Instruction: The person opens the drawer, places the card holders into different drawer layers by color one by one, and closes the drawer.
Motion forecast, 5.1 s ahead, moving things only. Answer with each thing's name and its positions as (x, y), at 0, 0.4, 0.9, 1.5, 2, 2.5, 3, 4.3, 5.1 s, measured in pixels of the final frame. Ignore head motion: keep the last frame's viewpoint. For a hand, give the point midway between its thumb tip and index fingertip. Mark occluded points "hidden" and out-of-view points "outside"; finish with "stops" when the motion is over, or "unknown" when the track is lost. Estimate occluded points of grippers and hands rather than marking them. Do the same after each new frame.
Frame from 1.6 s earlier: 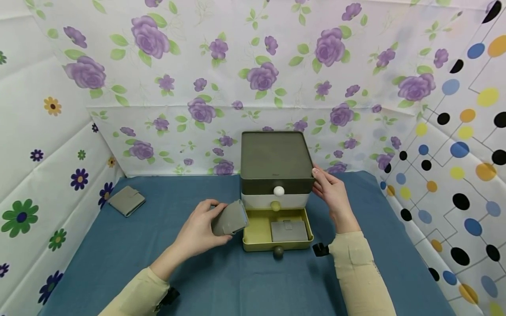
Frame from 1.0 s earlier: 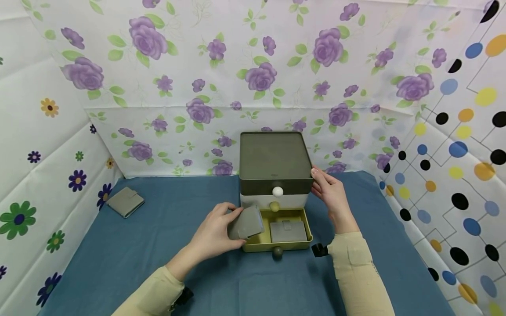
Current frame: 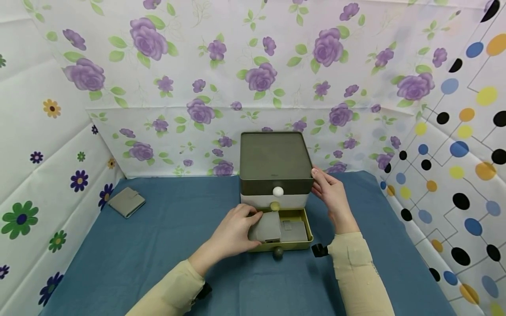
left hand: (260, 226) (263, 227) (264, 225) (263, 227) (261, 227) (258, 225) (239, 219) (163, 209) (125, 198)

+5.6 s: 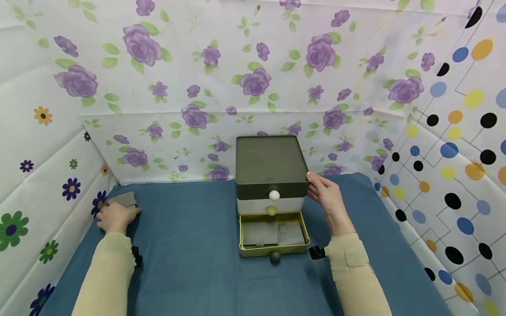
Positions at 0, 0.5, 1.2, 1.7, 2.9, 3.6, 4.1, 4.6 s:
gray card holder: (123, 200) (139, 200) (141, 208) (139, 209) (140, 209) (152, 204) (178, 200) (201, 206)
left hand: (123, 204) (137, 205) (138, 211) (137, 214) (138, 212) (151, 205) (177, 201) (199, 205)

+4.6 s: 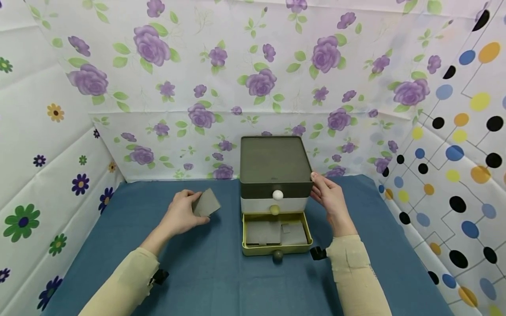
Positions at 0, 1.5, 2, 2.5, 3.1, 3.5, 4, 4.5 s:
gray card holder: (206, 204) (232, 221) (239, 229) (257, 231) (276, 230) stops
left hand: (203, 203) (230, 221) (236, 228) (254, 232) (271, 231) (274, 230) (272, 230) (269, 228)

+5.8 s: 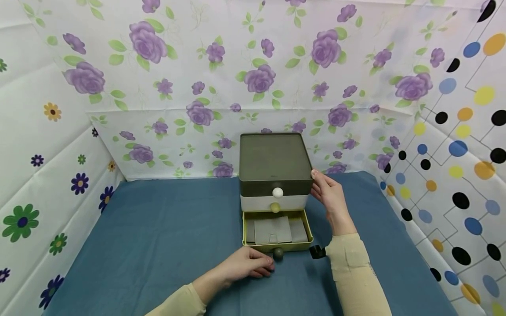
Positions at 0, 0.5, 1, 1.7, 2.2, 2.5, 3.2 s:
gray card holder: (273, 230) (273, 230) (273, 230) (272, 227) (270, 220) (270, 218) hidden
yellow-green drawer with dark knob: (277, 244) (277, 244) (277, 244) (276, 240) (275, 231) (274, 226) (273, 215)
left hand: (270, 257) (275, 257) (278, 254) (278, 248) (276, 238) (275, 232) (274, 219)

